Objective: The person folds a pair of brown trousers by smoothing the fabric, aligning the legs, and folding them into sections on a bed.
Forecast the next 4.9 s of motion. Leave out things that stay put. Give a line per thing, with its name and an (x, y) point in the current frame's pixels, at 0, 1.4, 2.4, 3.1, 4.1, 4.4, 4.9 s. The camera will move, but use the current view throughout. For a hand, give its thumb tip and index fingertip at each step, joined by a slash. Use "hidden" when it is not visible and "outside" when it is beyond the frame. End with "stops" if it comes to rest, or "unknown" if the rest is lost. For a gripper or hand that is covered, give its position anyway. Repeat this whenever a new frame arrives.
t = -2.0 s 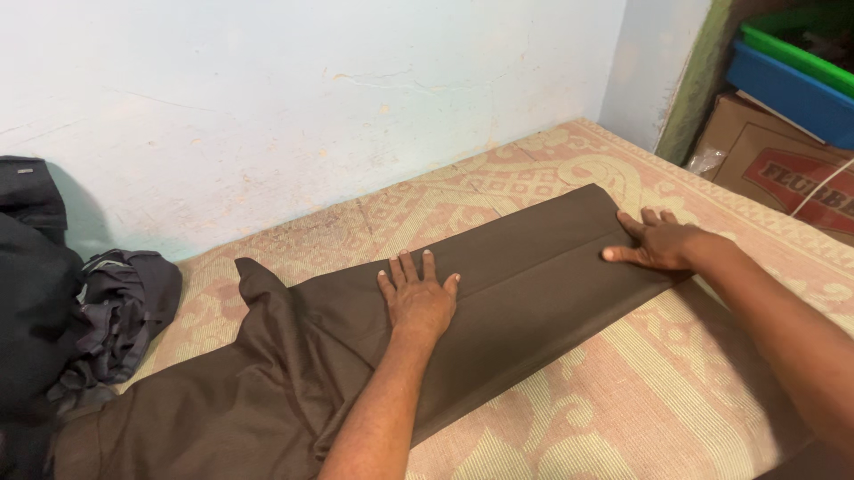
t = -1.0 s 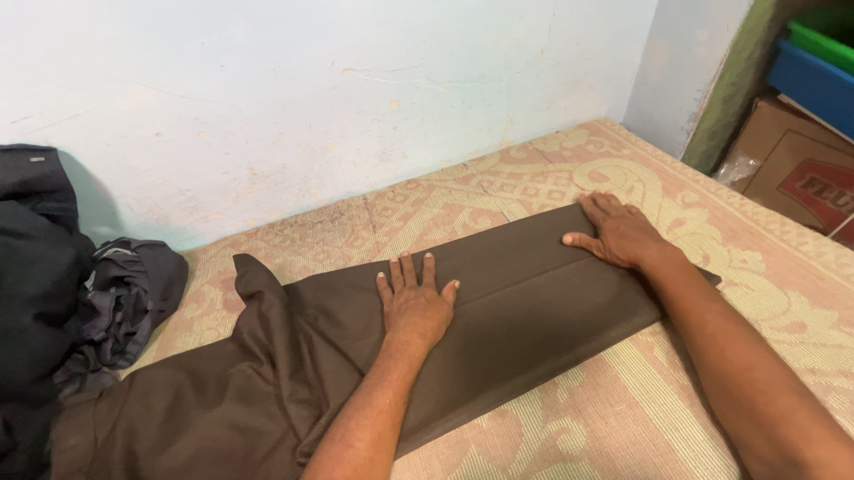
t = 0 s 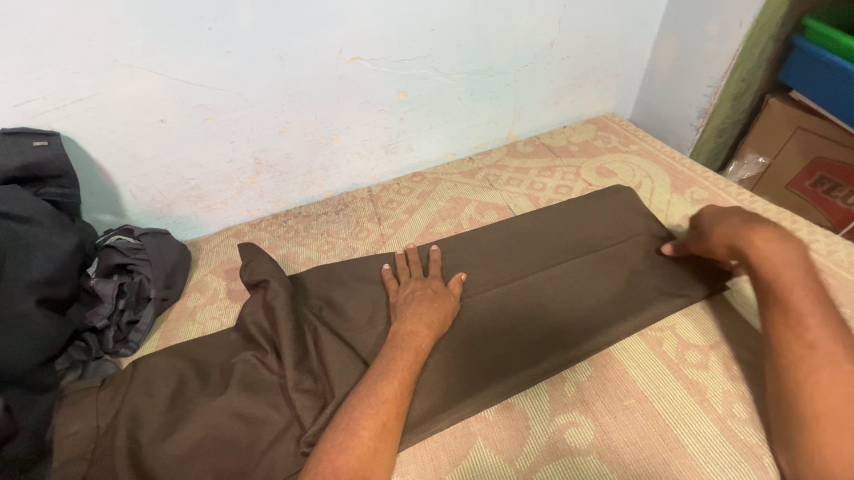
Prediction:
brown trousers: (380, 341) (377, 340) (382, 341) (383, 343) (362, 356) (371, 353) (390, 358)
left hand: (459, 275)/(433, 250) (430, 285)/(421, 267) (496, 308)/(481, 262) (299, 229)/(291, 236) (397, 309)/(387, 284) (382, 304)/(370, 259) (428, 327)/(429, 253)
right hand: (664, 250)/(697, 256) (529, 280)/(529, 261) (561, 282)/(561, 258) (625, 247)/(658, 231) (562, 238)/(579, 240) (654, 213)/(669, 218) (614, 218)/(623, 204)

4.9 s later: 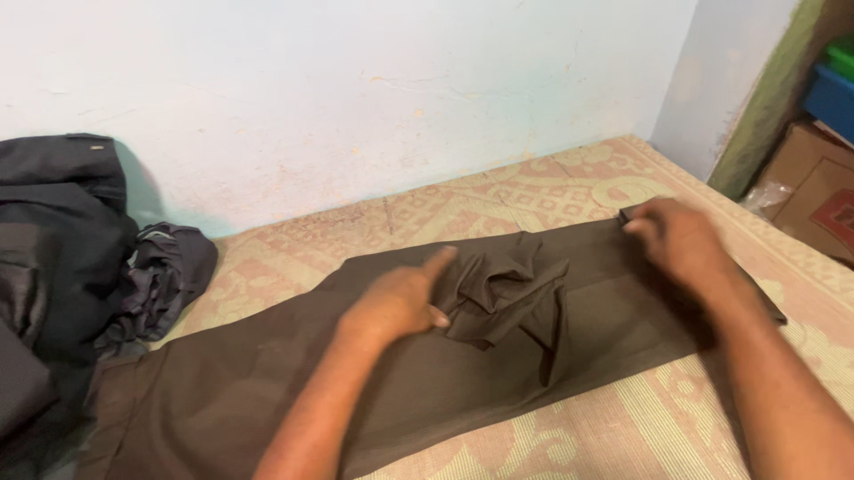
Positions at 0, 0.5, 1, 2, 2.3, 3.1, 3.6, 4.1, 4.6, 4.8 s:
brown trousers: (407, 357) (432, 360) (437, 351) (443, 357) (452, 347) (449, 335) (445, 339) (431, 336) (429, 326) (418, 325)
left hand: (445, 328)/(448, 258) (402, 299)/(421, 284) (210, 295)/(218, 277) (432, 449)/(419, 383) (384, 408)/(374, 391) (414, 334)/(404, 286) (309, 330)/(284, 302) (355, 318)/(349, 302) (414, 281)/(420, 246) (412, 258)/(407, 250)
right hand: (632, 231)/(642, 217) (569, 284)/(570, 251) (546, 336)/(532, 277) (538, 358)/(520, 299) (539, 346)/(526, 295) (547, 348)/(535, 299) (548, 345)/(532, 295) (544, 414)/(520, 372) (553, 412)/(557, 401) (550, 406)/(553, 399)

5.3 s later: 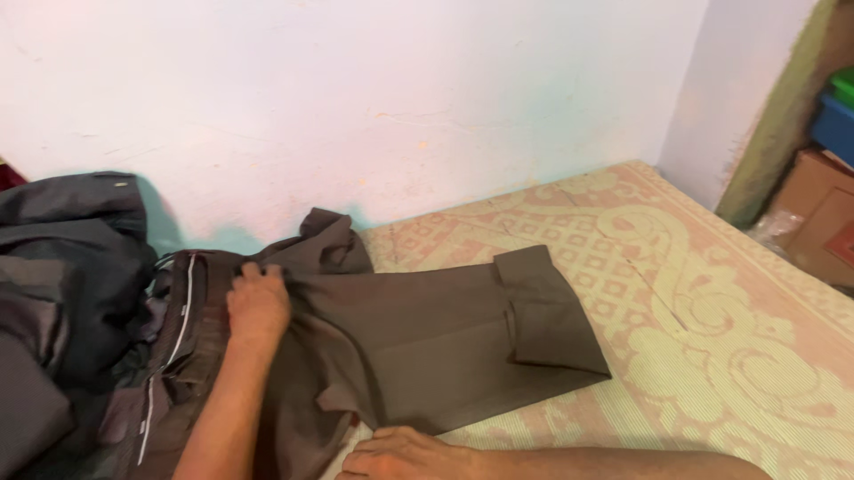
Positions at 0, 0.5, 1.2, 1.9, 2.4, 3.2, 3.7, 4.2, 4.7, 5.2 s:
brown trousers: (327, 353) (329, 361) (353, 358) (357, 354) (359, 354) (363, 358) (348, 341) (346, 338) (363, 348) (375, 353)
left hand: (276, 282)/(274, 267) (423, 367)/(412, 325) (355, 403)/(335, 330) (354, 398)/(345, 331) (383, 373)/(377, 333) (393, 344)/(387, 341) (312, 309)/(314, 297) (280, 292)/(286, 288) (399, 441)/(403, 441) (474, 428)/(466, 374)
right hand: outside (446, 420)/(449, 347) (614, 289)/(631, 277) (618, 286)/(613, 271) (638, 263)/(627, 247) (669, 234)/(668, 227) (666, 236)/(668, 230) (672, 224)/(670, 223) (716, 279)/(723, 282) (649, 288)/(661, 264)

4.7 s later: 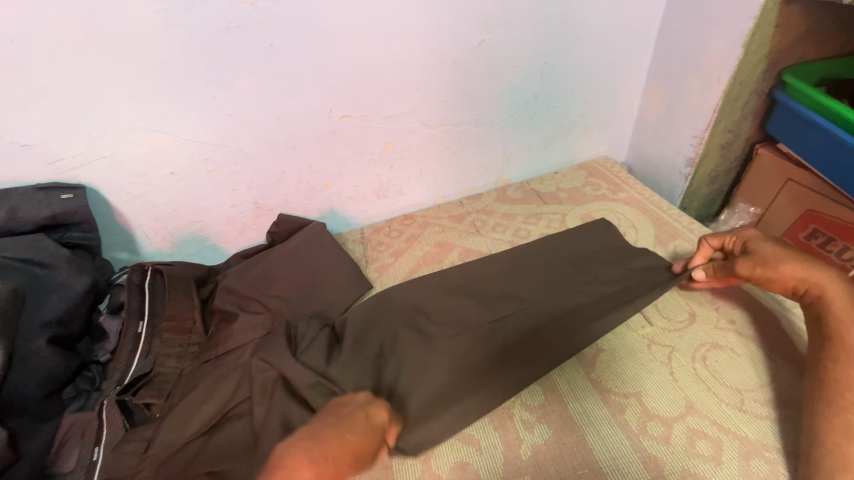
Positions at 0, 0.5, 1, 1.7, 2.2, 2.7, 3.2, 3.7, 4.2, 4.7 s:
brown trousers: (340, 353) (352, 359) (363, 349) (346, 355) stops
left hand: (378, 448)/(382, 448) (453, 432)/(444, 377) (448, 460)/(432, 367) (442, 459)/(425, 367) (459, 472)/(457, 387) (457, 472)/(442, 373) (456, 477)/(447, 375) outside/(510, 433) (491, 463)/(474, 467) (499, 465)/(487, 457)
right hand: (689, 273)/(695, 276) (625, 284)/(636, 259) (561, 342)/(543, 284) (648, 278)/(669, 269) (588, 291)/(606, 263) (468, 410)/(457, 331) (553, 320)/(542, 270) (560, 347)/(545, 282) (554, 440)/(507, 337) (646, 320)/(674, 289)

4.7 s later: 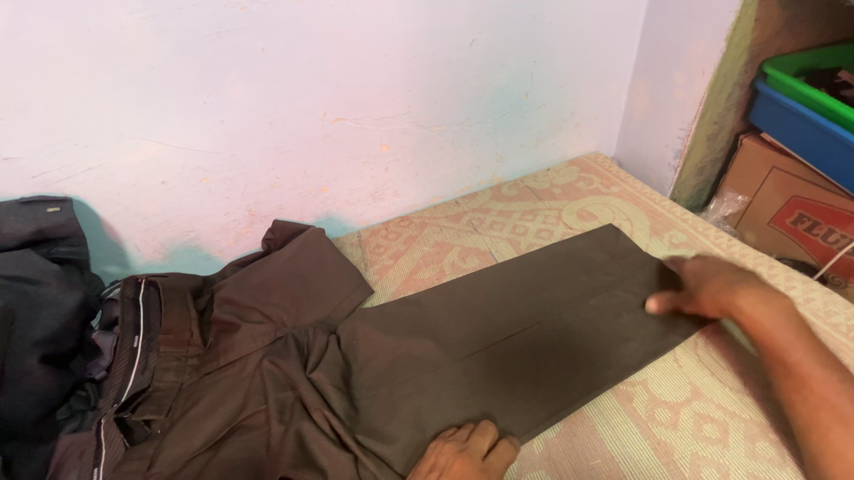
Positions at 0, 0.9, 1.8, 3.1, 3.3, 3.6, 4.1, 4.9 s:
left hand: (511, 459)/(498, 452) (428, 473)/(418, 455) outside outside/(458, 380) outside/(459, 380) outside/(458, 379) outside/(459, 379) outside/(461, 381)
right hand: (647, 308)/(671, 277) (649, 255)/(677, 266) (495, 366)/(491, 297) (643, 277)/(668, 261) (654, 269)/(676, 266) (659, 263)/(678, 264) (484, 400)/(474, 328) (618, 267)/(643, 242)

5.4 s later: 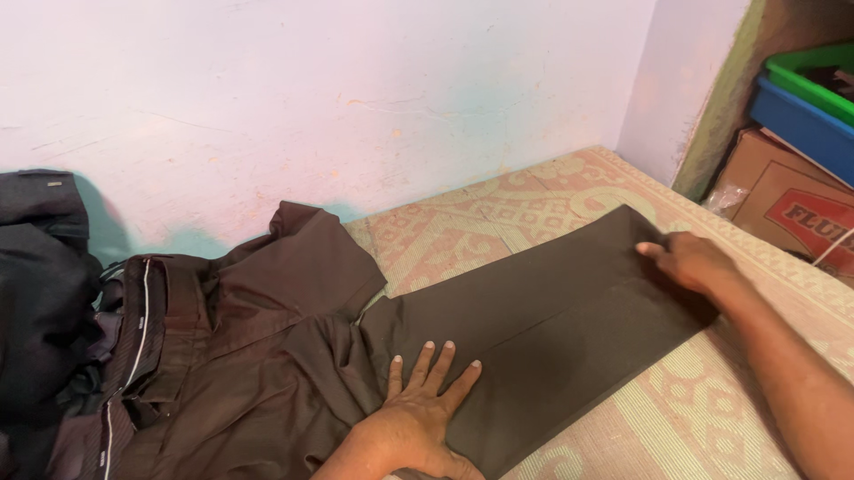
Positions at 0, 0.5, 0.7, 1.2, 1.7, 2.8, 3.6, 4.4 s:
brown trousers: (367, 349) (348, 354) (345, 355) (352, 355) (353, 355) (385, 363) (418, 395) (440, 388)
left hand: outside/(473, 366) (478, 479)/(473, 366) outside/(473, 366) outside/(476, 363) outside/(482, 362) (296, 420)/(287, 397) outside (274, 344)/(245, 297)
right hand: (636, 246)/(667, 254) (542, 292)/(549, 289) (542, 303)/(557, 286) (591, 272)/(598, 261) (541, 276)/(563, 270) (599, 262)/(618, 265) (621, 257)/(635, 264) (642, 274)/(646, 265)

